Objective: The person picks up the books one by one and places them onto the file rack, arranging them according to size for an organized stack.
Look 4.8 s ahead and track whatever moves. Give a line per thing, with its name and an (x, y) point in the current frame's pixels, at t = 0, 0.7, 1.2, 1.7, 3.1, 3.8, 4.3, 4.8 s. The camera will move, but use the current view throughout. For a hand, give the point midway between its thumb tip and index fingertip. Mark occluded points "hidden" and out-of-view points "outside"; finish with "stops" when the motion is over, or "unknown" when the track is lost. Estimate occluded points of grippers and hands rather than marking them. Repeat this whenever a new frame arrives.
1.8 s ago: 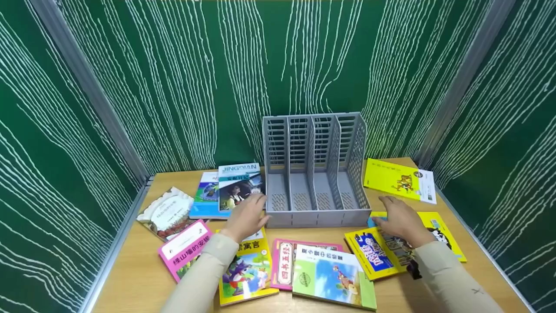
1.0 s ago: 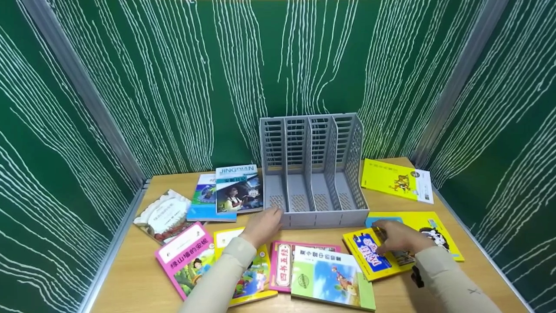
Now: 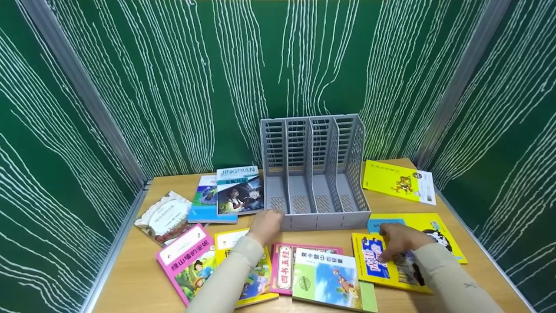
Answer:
small yellow book with blue title panel: (389, 262) (396, 260) (389, 248) (375, 225) (313, 216) (306, 217) (302, 214) (280, 195)
left hand: (292, 217) (291, 217) (291, 217) (291, 219) (308, 208) (303, 211) (296, 209) (272, 191)
right hand: (388, 246) (395, 239) (397, 223) (388, 203) (332, 202) (324, 205) (324, 201) (338, 201)

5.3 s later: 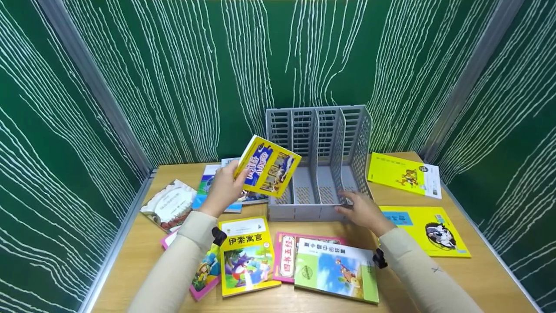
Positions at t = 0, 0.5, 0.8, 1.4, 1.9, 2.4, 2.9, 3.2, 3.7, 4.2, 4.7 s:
left hand: (262, 165) (266, 161) (271, 161) (279, 166) (280, 163) (280, 165) (279, 172) (274, 176) (282, 191) (295, 202) (293, 208)
right hand: (348, 199) (350, 203) (349, 202) (349, 204) (348, 204) (349, 204) (349, 202) (352, 198) (347, 215) (347, 243) (347, 253)

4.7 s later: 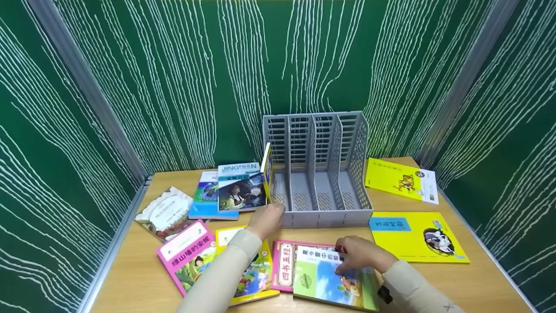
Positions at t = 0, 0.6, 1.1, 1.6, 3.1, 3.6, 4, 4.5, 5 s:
green and white book with sky picture: (334, 277) (335, 279) (335, 274) (336, 270) (318, 216) (310, 215) (307, 208) (284, 184) (263, 166)
left hand: (291, 215) (290, 215) (291, 215) (290, 215) (299, 202) (302, 207) (301, 205) (277, 184) (260, 172)
right hand: (346, 260) (347, 262) (347, 262) (349, 261) (340, 217) (333, 216) (332, 209) (341, 197) (344, 204)

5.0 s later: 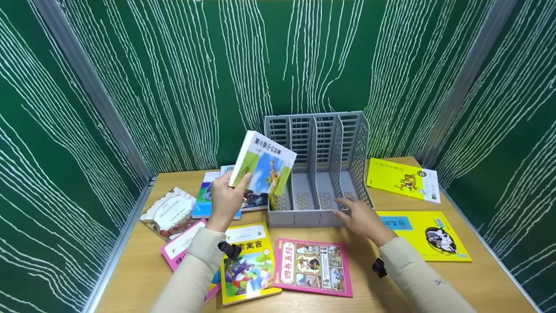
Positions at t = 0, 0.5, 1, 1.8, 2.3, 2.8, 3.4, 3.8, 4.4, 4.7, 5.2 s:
green and white book with sky picture: (264, 165) (265, 160) (273, 168) (279, 173) (278, 168) (281, 170) (277, 175) stops
left hand: (261, 171) (266, 161) (278, 173) (288, 181) (289, 175) (287, 183) (283, 178) (286, 184) (288, 200) (293, 208) (293, 210)
right hand: (345, 203) (349, 207) (349, 208) (350, 210) (350, 210) (350, 210) (350, 210) (349, 209) (343, 220) (337, 237) (334, 251)

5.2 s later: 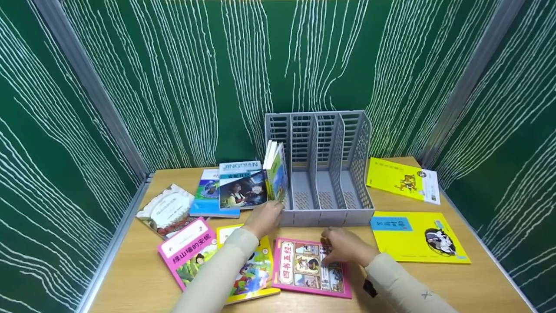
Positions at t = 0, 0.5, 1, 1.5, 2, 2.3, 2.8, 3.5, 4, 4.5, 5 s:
pink book with comic panel cover: (311, 267) (311, 268) (314, 273) (314, 271) (315, 257) (320, 245) (319, 224) (307, 225) (300, 215) (271, 186) (262, 175)
left hand: (292, 209) (292, 213) (292, 211) (292, 212) (292, 200) (287, 201) (288, 210) (296, 211) (292, 207) (264, 187) (259, 180)
right hand: (334, 252) (333, 255) (336, 258) (337, 257) (336, 235) (342, 224) (347, 209) (337, 209) (335, 203) (347, 201) (349, 208)

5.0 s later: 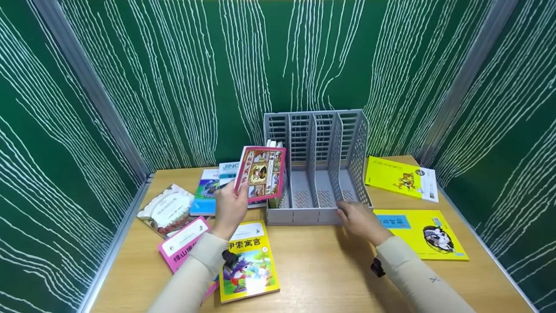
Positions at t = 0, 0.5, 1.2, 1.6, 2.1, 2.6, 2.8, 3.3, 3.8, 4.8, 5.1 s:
pink book with comic panel cover: (261, 174) (273, 171) (280, 174) (278, 166) (277, 162) (276, 163) (276, 163) (277, 169) stops
left hand: (259, 179) (275, 181) (286, 186) (285, 176) (285, 169) (284, 165) (284, 164) (285, 165) (280, 174) (253, 225) (252, 230)

